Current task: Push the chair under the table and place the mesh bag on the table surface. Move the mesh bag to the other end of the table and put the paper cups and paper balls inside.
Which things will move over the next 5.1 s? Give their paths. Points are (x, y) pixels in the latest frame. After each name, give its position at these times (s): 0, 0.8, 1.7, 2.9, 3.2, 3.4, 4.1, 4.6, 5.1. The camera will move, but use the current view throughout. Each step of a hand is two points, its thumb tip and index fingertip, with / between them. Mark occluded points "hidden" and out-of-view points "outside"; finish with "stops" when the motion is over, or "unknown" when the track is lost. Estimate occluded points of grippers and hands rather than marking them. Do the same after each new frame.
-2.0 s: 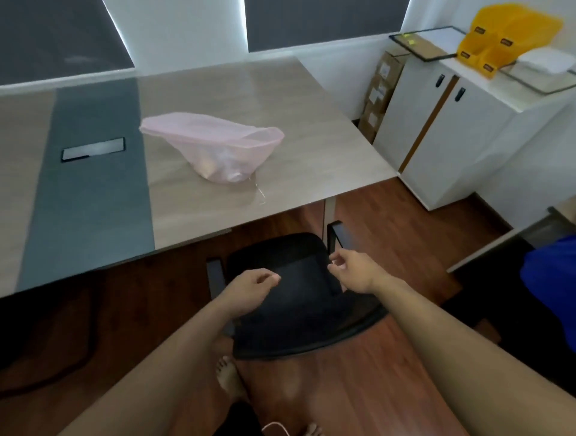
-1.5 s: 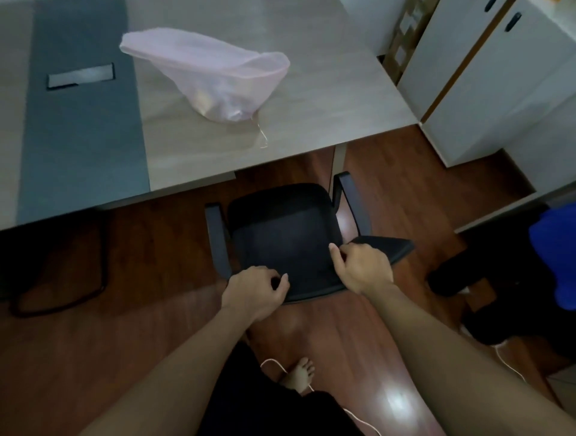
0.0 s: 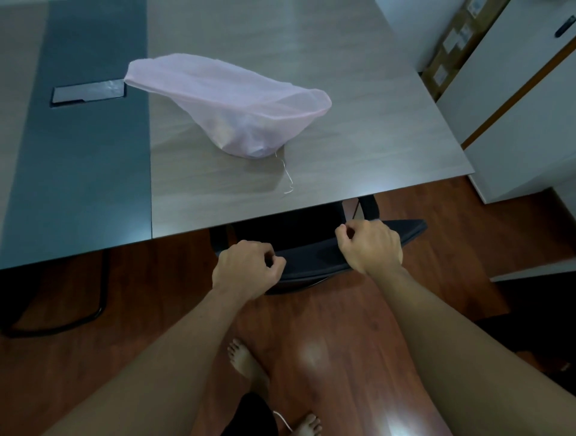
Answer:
pink mesh bag: (236, 105) (236, 105) (236, 105) (200, 122) (163, 131) (119, 151) outside outside outside
black office chair: (306, 247) (304, 236) (269, 239) (269, 239) (269, 239) (269, 239) hidden hidden hidden
left hand: (276, 254)/(270, 262) (269, 229)/(260, 238) (214, 102)/(222, 115) (120, 104)/(156, 147) (125, 138)/(148, 153) (78, 153)/(92, 169) outside outside outside
right hand: (344, 225)/(349, 245) (335, 203)/(337, 217) (285, 75)/(289, 79) (165, 29)/(174, 52) (105, 40)/(104, 55) (17, 48)/(6, 64) outside outside outside

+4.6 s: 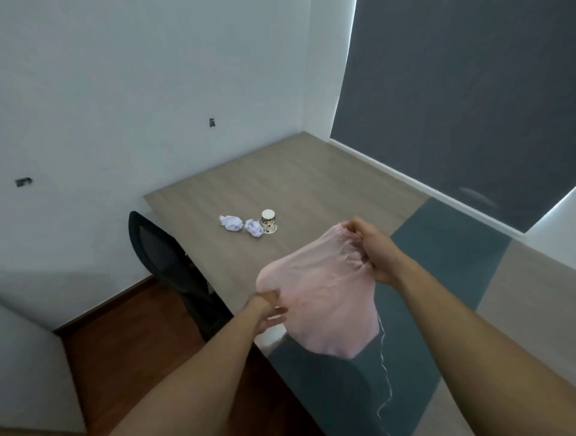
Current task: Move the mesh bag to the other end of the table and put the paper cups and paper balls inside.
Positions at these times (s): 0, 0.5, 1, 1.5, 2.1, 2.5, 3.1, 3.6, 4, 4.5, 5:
pink mesh bag: (324, 295) (298, 250) (285, 240) (278, 255) (280, 249) (278, 242) (278, 240) (277, 237) (273, 241) (274, 240) (269, 235)
patterned paper cup: (268, 221) (268, 221) (268, 221) (268, 221) (268, 221) (270, 221) (283, 207) (262, 233) stops
crumpled white paper ball: (255, 227) (255, 227) (255, 227) (255, 227) (255, 227) (255, 227) (255, 227) (255, 227) (256, 224) (263, 205) (270, 229)
left hand: (283, 294)/(284, 296) (256, 223)/(259, 224) (248, 205)/(247, 211) (246, 214)/(246, 220) (250, 216)/(249, 219) (272, 216)/(269, 203) (271, 196)/(273, 197) (266, 217)/(264, 224) (253, 217)/(255, 214) (262, 203)/(259, 207) (269, 223)/(266, 230)
right hand: (339, 228)/(347, 238) (305, 213)/(319, 225) (320, 197)/(336, 226) (286, 208)/(289, 223) (316, 208)/(312, 214) (312, 203)/(306, 208) (317, 197)/(310, 205) (311, 196)/(307, 202) (308, 203)/(305, 211) (310, 206)/(305, 209) (298, 196)/(292, 199)

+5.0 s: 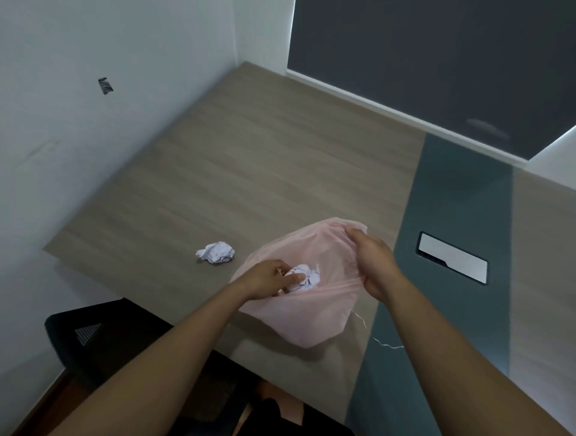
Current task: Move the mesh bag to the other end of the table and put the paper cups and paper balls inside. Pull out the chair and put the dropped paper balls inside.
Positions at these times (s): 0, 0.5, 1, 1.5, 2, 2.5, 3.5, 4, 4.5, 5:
pink mesh bag: (308, 289) (290, 293) (283, 302) (287, 298) (283, 297) (291, 273) (255, 265) (212, 260) stops
black office chair: (131, 346) (131, 346) (131, 346) (131, 346) (131, 346) (131, 346) (131, 346) (131, 346) (166, 386) (181, 364)
crumpled white paper ball: (303, 277) (290, 288) (290, 288) (290, 288) hidden hidden hidden hidden hidden hidden
crumpled white paper ball: (216, 253) (222, 254) (227, 264) (250, 268) (286, 283) hidden hidden hidden hidden hidden
left hand: (305, 276)/(294, 276) (217, 241)/(219, 248) (228, 274)/(225, 263) (245, 259)/(250, 260) (270, 281)/(269, 294) (232, 274)/(229, 286) (170, 267)/(159, 247) (99, 357)/(117, 340) (91, 407)/(113, 358) (99, 383)/(130, 354)
right hand: (346, 230)/(335, 233) (331, 238)/(321, 242) (320, 254)/(307, 257) (322, 252)/(308, 250) (314, 252)/(300, 252) (313, 217)/(302, 222) (315, 259)/(308, 258) (289, 335)/(288, 330) outside/(188, 407) outside/(185, 398)

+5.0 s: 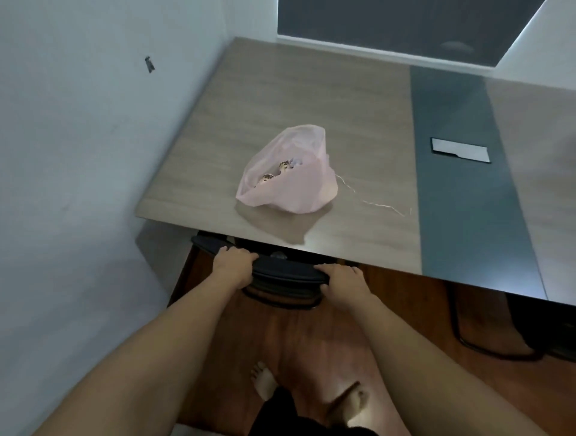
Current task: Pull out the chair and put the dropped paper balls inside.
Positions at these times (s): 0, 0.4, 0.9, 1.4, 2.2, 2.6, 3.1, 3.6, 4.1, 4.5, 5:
pink mesh bag: (291, 173) (291, 173) (291, 173) (291, 173) (291, 173) (291, 173) (300, 184) (309, 205) (309, 252) (326, 273) (310, 270)
black office chair: (281, 274) (278, 279) (280, 315) (261, 338) (249, 343) stops
left hand: (247, 272)/(256, 255) (241, 269)/(255, 259) (229, 348)/(246, 329) (188, 401)/(216, 370) (230, 290)/(233, 287) (256, 192)/(262, 198) (277, 198)/(274, 198) (276, 198)/(285, 224) (244, 279)/(267, 280) (293, 306)/(275, 307) (285, 324)/(283, 304)
right hand: (322, 282)/(316, 262) (327, 285)/(315, 269) (326, 370)/(315, 343) (301, 433)/(286, 391) (264, 250)/(276, 254) (257, 139)/(254, 142) (288, 155)/(295, 159) (268, 159)/(280, 173) (280, 200)/(292, 206) (309, 230)/(320, 235) (315, 220)/(310, 228)

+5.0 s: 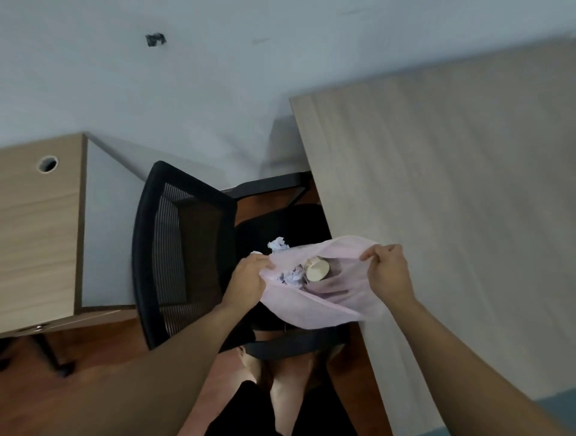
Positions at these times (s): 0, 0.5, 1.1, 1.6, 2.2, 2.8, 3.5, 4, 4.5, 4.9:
pink mesh bag: (320, 283) (326, 273) (328, 264) (325, 263) (325, 262) (335, 261) (327, 262) (330, 261) (334, 261) (328, 260)
crumpled white paper ball: (256, 254) (256, 254) (256, 254) (259, 259) (268, 234) (317, 273) (321, 268) (321, 268) hidden hidden
crumpled white paper ball: (278, 245) (278, 245) (278, 245) (278, 245) (278, 245) (278, 245) (284, 254) (304, 241) (328, 267) (328, 267)
left hand: (250, 281)/(270, 271) (278, 285)/(295, 270) (278, 287)/(282, 259) (265, 270)/(262, 251) (269, 237)/(264, 229) (323, 272)/(323, 261) (283, 256)/(279, 250) (302, 237)/(302, 230) (305, 257)/(303, 244) (279, 272)/(287, 265)
right hand: (380, 260)/(365, 260) (357, 250)/(372, 237) (349, 243)/(370, 229) (349, 242)/(371, 226) stops

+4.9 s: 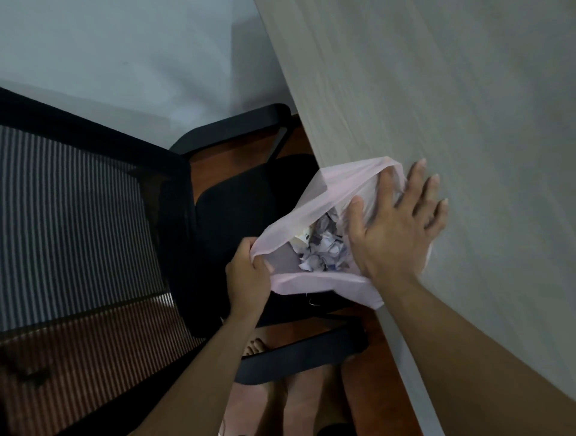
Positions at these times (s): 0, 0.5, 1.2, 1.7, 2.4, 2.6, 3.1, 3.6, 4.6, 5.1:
pink mesh bag: (328, 234) (295, 262) hidden outside outside stops
black office chair: (180, 247) (180, 247) (180, 247) (180, 247) (180, 247) (180, 247) (181, 250) (200, 252) (259, 235) (290, 231)
left hand: (253, 260)/(266, 248) (189, 255)/(212, 245) unknown
right hand: (364, 200)/(397, 169) (377, 240)/(377, 214) unknown

